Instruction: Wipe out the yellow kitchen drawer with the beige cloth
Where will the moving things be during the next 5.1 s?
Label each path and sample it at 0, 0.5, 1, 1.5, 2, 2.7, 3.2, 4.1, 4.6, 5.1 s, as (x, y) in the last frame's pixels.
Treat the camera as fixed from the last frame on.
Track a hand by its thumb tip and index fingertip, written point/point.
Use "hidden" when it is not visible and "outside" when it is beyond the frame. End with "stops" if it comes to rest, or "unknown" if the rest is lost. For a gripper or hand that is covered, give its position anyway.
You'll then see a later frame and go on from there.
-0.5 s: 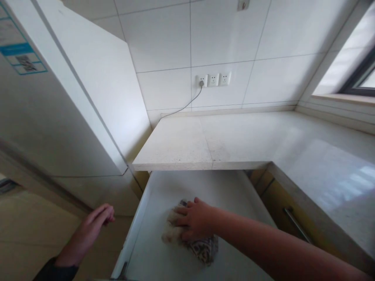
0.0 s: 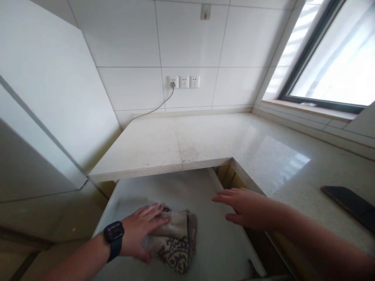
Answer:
beige patterned cloth: (171, 238) (217, 239) (190, 188) (226, 246) (209, 184) (220, 199) (228, 218) (229, 219) (219, 199) (228, 218)
left hand: (147, 270)/(167, 222) (193, 265)/(218, 231) (187, 203)/(192, 187) (213, 272)/(228, 239) (208, 187)/(209, 185) (233, 194)/(231, 191) (260, 267)/(252, 253) (266, 267)/(256, 255) (234, 191)/(234, 191) (268, 260)/(257, 250)
right hand: (228, 215)/(212, 200) (231, 190)/(223, 188) (231, 190)/(224, 189) (231, 191)/(225, 190) (230, 189)/(224, 187) (236, 165)/(231, 167) (235, 165)/(231, 168) (233, 168)/(228, 170) (232, 171)/(227, 172) (231, 173)/(226, 174)

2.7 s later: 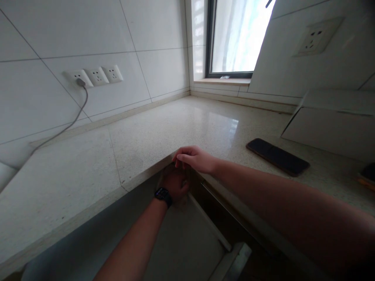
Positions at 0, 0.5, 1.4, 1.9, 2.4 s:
beige patterned cloth: (180, 195) (192, 210) (192, 212) (180, 196) (191, 211)
left hand: (190, 183)/(188, 181) (225, 241)/(217, 231) (228, 238)/(219, 231) (190, 181)/(191, 179) (228, 230)/(220, 226)
right hand: (177, 159)/(173, 163) (176, 159)/(173, 164) (175, 164)/(172, 168) (176, 167)/(172, 170) (175, 169)/(172, 172)

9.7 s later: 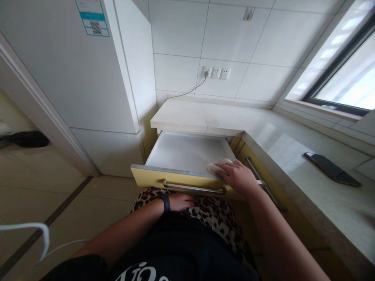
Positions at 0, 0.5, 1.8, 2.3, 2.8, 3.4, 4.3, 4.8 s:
beige patterned cloth: (221, 167) (180, 161) (193, 162) (238, 164) (192, 164) (227, 164) (197, 163) (230, 164)
right hand: (218, 171)/(214, 165) (173, 171)/(172, 161) (190, 168)/(189, 161) (235, 166)/(234, 160) (186, 167)/(189, 166) (226, 167)/(225, 161) (190, 166)/(192, 166) (228, 167)/(227, 160)

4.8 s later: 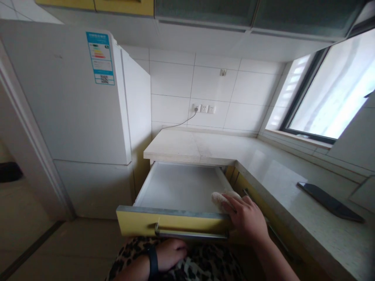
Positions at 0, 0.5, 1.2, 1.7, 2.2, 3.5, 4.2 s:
beige patterned cloth: (227, 201) (212, 202) (239, 200) (212, 200) (185, 201) (234, 201) (235, 201)
right hand: (225, 204)/(223, 195) (209, 204)/(208, 199) (236, 206)/(235, 198) (205, 206)/(205, 200) (178, 209)/(179, 201) (233, 207)/(233, 200) (233, 208)/(233, 200)

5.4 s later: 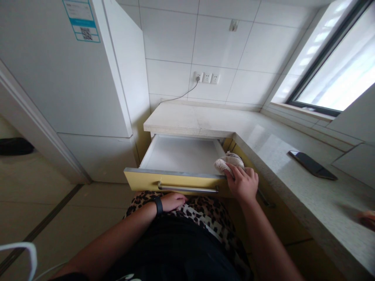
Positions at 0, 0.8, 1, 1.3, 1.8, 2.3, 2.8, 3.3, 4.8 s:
beige patterned cloth: (229, 163) (230, 163) (230, 163) (230, 163) (231, 162) (232, 160) (232, 158) (229, 155) (236, 163)
left hand: (185, 201)/(188, 201) (185, 201)/(188, 200) (185, 201)/(188, 200) (186, 200)/(188, 201) (186, 200)/(188, 200) (182, 188)/(189, 194) (182, 184)/(189, 191) (178, 179)/(186, 190) (185, 197)/(187, 201)
right hand: (227, 170)/(228, 163) (227, 171)/(228, 164) (227, 172)/(228, 164) (227, 172)/(228, 164) (228, 172)/(229, 164) (228, 170)/(230, 163) (227, 167)/(230, 160) (225, 163)/(227, 156) (223, 173)/(244, 158)

